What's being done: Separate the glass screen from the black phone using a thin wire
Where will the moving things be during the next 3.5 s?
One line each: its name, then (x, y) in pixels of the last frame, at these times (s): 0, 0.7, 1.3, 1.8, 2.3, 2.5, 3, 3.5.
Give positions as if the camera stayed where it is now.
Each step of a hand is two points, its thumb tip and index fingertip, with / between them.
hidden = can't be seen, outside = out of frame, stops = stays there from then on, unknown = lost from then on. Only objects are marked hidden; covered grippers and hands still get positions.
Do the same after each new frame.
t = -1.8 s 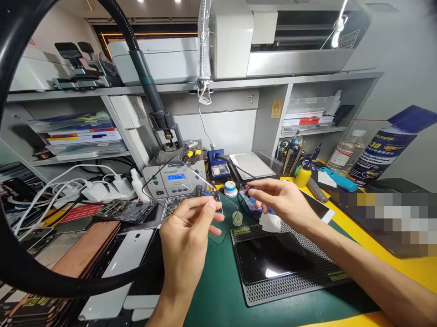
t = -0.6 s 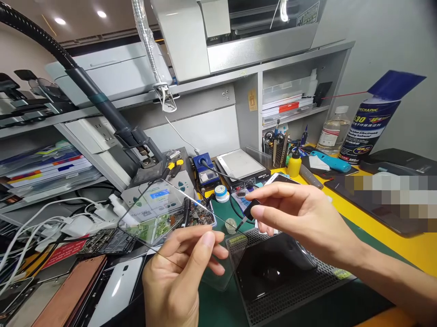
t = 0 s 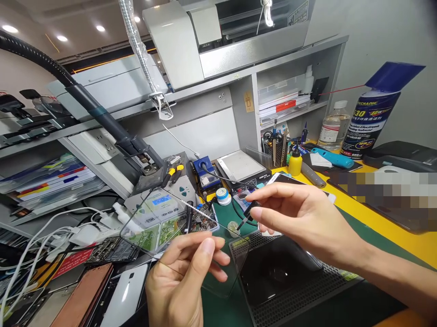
clear glass screen panel: (179, 236) (182, 239) (181, 238) (261, 291) (258, 273) stops
small black applicator brush cap: (249, 213) (246, 220) (248, 215) (267, 193) (271, 210) (269, 217) stops
left hand: (213, 238)/(214, 237) (215, 238)/(217, 238) (213, 239)/(214, 237) (244, 265)/(277, 271) (251, 265)/(270, 272) (249, 266)/(272, 271) unknown
right hand: (249, 215)/(245, 204) (247, 224)/(242, 212) (247, 218)/(242, 206) (266, 192)/(260, 189) (268, 209)/(261, 204) (269, 217)/(260, 211) stops

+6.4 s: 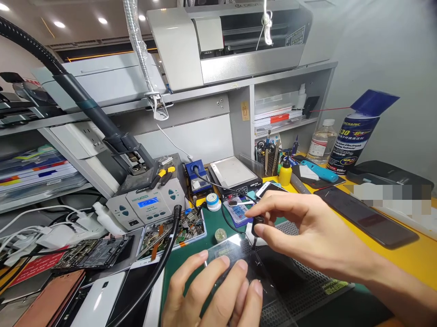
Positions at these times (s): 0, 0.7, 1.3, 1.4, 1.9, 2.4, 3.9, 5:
clear glass screen panel: (249, 286) (247, 315) (224, 294) (189, 256) (180, 236) (189, 238) (226, 256) (228, 250)
small black applicator brush cap: (257, 225) (257, 201) (257, 202) (260, 201) (256, 198) (243, 200) (232, 215) (239, 202)
left hand: (232, 276)/(255, 285) (209, 258)/(225, 257) (199, 252)/(208, 245) (195, 245)/(198, 238) (201, 243)/(201, 233) (210, 249)/(207, 236) (226, 253)/(235, 243) (204, 255)/(220, 256)
right hand: (256, 225)/(248, 222) (256, 203)/(256, 200) (258, 201)/(261, 203) (260, 197)/(262, 202) (261, 195)/(258, 200) (250, 208)/(243, 200) (233, 232)/(227, 207) (239, 225)/(233, 193)

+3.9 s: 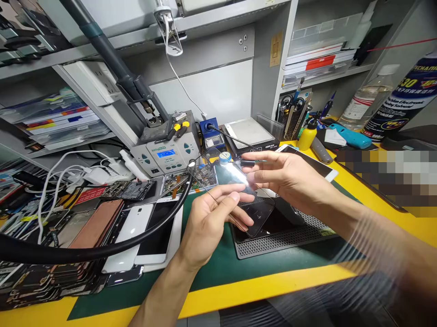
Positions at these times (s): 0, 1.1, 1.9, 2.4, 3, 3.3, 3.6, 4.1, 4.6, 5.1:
clear glass screen panel: (239, 195) (243, 189) (248, 190) (258, 202) (237, 211) (234, 209) (230, 196) (221, 187) (209, 193) (208, 187)
small black applicator brush cap: (248, 163) (257, 150) (262, 146) (262, 152) (274, 133) (264, 144) (267, 146) (273, 145) (267, 150) (263, 152)
left hand: (240, 192)/(248, 187) (220, 190)/(234, 192) (198, 184)/(202, 164) (195, 196)/(216, 193) (209, 219)/(206, 232) (215, 214)/(210, 227) (179, 200)/(203, 195) (261, 185)/(249, 183) (258, 185)/(256, 187) (243, 183)/(238, 187)
right hand: (248, 178)/(243, 157) (256, 169)/(251, 143) (264, 168)/(256, 141) (268, 157)/(255, 145) (287, 166)/(264, 127) (269, 176)/(256, 139) (268, 169)/(260, 139) (265, 166)/(264, 137) (265, 174)/(261, 143) (260, 176)/(259, 144)

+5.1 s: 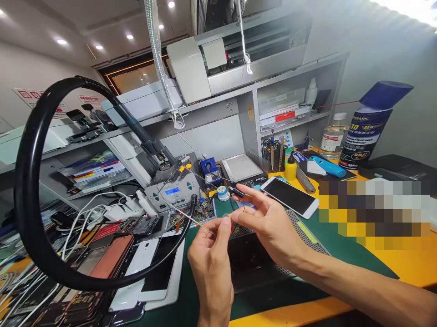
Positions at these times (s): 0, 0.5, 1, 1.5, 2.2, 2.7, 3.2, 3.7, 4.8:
clear glass screen panel: (198, 221) (190, 195) (192, 205) (192, 205) (191, 204) (185, 199) stops
small black applicator brush cap: (237, 192) (243, 201) (226, 227) (224, 230) (237, 216) (238, 207) (225, 204) (223, 206) (224, 202)
left hand: (224, 217)/(222, 220) (193, 214)/(193, 219) (197, 224)/(195, 228) (198, 226)/(196, 231) (199, 226)/(196, 230) (198, 221)/(195, 225) (193, 221)/(192, 225) stops
right hand: (232, 211)/(237, 185) (239, 206)/(238, 196) (232, 236)/(221, 222) (229, 238)/(219, 226) (235, 221)/(232, 216) (236, 209)/(236, 205) (225, 207)/(221, 202) (223, 210)/(219, 206) (223, 206)/(224, 203)

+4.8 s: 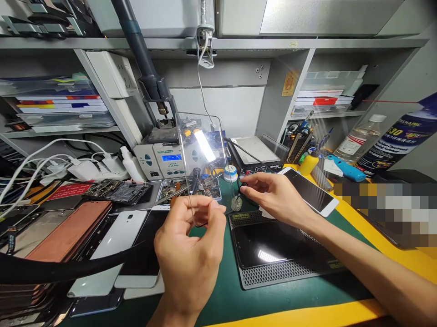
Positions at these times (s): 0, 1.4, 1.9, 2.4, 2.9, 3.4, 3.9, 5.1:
clear glass screen panel: (205, 170) (202, 176) (205, 174) (205, 173) (207, 176) (204, 161) (287, 271) (294, 263)
small black applicator brush cap: (242, 183) (265, 193) (260, 199) (261, 198) (262, 200) (291, 179) (310, 174) (303, 186)
left hand: (217, 202)/(214, 206) (218, 200)/(212, 206) (219, 204)/(212, 209) (219, 204)/(212, 209) (221, 202)/(213, 208) (230, 199)/(226, 203) (236, 224)/(260, 228) (249, 236)/(269, 248)
right hand: (242, 188)/(239, 184) (268, 196)/(269, 184) (264, 206)/(263, 192) (264, 206)/(263, 190) (267, 208)/(267, 192) (298, 180)/(288, 172) (317, 174)/(299, 168) (303, 190)/(296, 178)

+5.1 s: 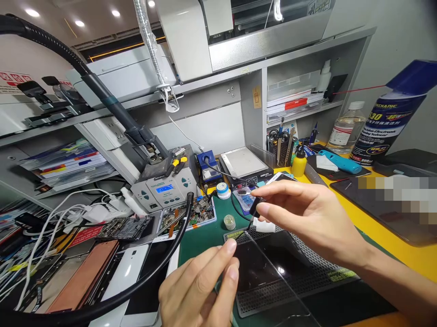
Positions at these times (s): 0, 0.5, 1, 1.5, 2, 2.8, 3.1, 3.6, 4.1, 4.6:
clear glass screen panel: (263, 286) (261, 285) (263, 285) (261, 288) (255, 282) (256, 274) (252, 259) (255, 242) (239, 239) (242, 242)
small black applicator brush cap: (256, 207) (261, 207) (258, 212) (258, 200) (246, 212) (240, 211) (246, 203) (262, 185) (267, 180) (254, 189)
left hand: (224, 261)/(237, 273) (222, 263)/(238, 275) (224, 262)/(239, 274) (213, 248)/(221, 250) (204, 240)/(210, 240) (211, 241)/(220, 236) (203, 239)/(199, 218) (244, 238)/(247, 248) (226, 235)/(230, 246) (231, 240)/(236, 253)
right hand: (255, 212)/(252, 199) (258, 212)/(254, 200) (258, 210)/(252, 201) (255, 196)/(264, 197) (243, 212)/(238, 214) (240, 236)/(232, 206) (242, 226)/(237, 196) (253, 205)/(252, 176) (260, 189)/(258, 170) (250, 207)/(247, 179)

